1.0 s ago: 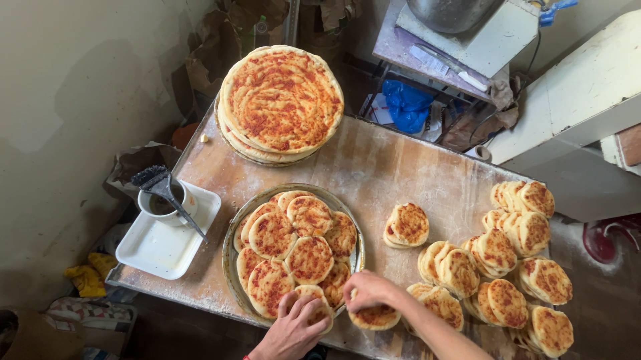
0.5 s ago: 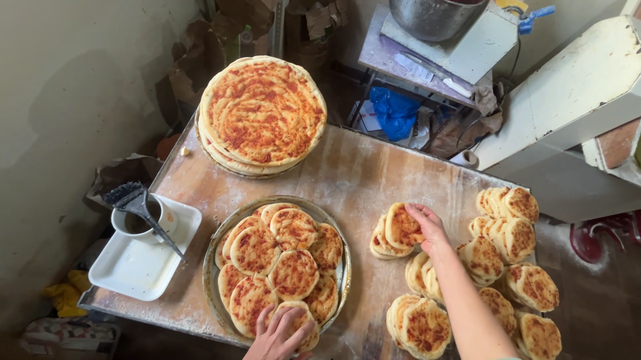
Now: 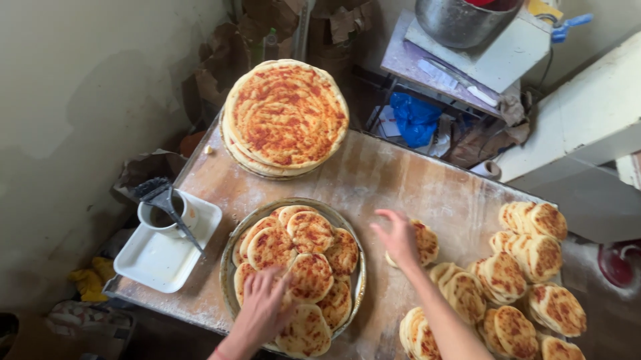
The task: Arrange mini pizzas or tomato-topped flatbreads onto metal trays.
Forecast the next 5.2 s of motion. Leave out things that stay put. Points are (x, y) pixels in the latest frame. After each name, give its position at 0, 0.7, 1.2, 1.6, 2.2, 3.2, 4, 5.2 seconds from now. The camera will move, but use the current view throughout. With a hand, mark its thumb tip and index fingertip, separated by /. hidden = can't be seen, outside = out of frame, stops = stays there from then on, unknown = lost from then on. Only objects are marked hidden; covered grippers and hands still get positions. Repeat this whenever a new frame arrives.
mini tomato-topped flatbread: (311, 231) (331, 248) (333, 245) (333, 248) (331, 252) (339, 252) (354, 258) (433, 250)
mini tomato-topped flatbread: (270, 248) (284, 257) (287, 253) (285, 254) (284, 255) (282, 254) (281, 262) (286, 255)
left hand: (296, 300)/(291, 273) (296, 251)/(294, 238) (300, 249)/(303, 246) (299, 250)/(305, 242) (300, 252)/(305, 245) (296, 254)/(302, 246) (292, 260)/(297, 253) (285, 262)/(288, 242)
right hand: (371, 227)/(377, 214) (311, 251)/(305, 236) (318, 259)/(317, 244) (317, 259)/(320, 242) (312, 255)/(324, 242) (327, 250)/(322, 243) (348, 243)/(348, 242) (393, 245)/(397, 230)

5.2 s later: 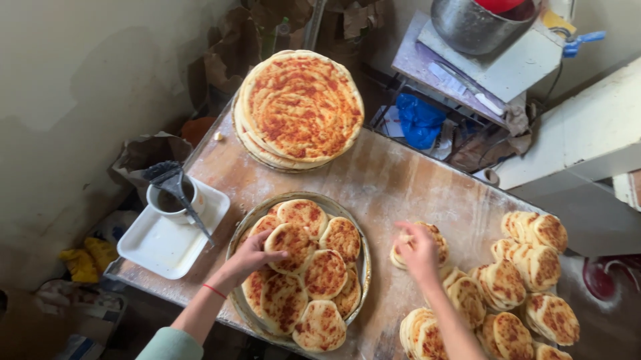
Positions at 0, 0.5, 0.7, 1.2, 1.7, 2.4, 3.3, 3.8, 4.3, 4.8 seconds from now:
mini tomato-topped flatbread: (289, 247) (302, 245) (302, 243) (305, 239) (289, 249) (285, 249) (280, 255) (279, 261) (278, 261) (300, 246)
mini tomato-topped flatbread: (324, 274) (335, 278) (335, 275) (337, 273) (337, 263) (337, 258) (344, 259) (332, 248) stops
mini tomato-topped flatbread: (283, 302) (283, 302) (283, 302) (289, 292) (305, 300) (307, 296) (311, 292) (305, 301) (304, 298) (306, 295)
mini tomato-topped flatbread: (320, 326) (320, 326) (320, 326) (323, 317) (347, 309) (348, 303) (350, 303) (357, 292) stops
left hand: (288, 254)/(291, 235) (308, 257)/(312, 233) (309, 251)/(313, 229) (310, 244)/(310, 204) (311, 256)/(308, 244) (309, 251)/(301, 246) (304, 261)/(309, 255) (295, 270)/(306, 255) (295, 268)/(303, 255) (324, 235)/(321, 233)
right hand: (393, 241)/(397, 227) (323, 271)/(319, 261) (323, 269)/(320, 261) (322, 266)/(327, 263) (319, 258)/(318, 245) (323, 254)/(323, 241) (332, 255)/(332, 246) (303, 288)/(308, 274) (310, 289)/(306, 275) (323, 281)/(324, 264)

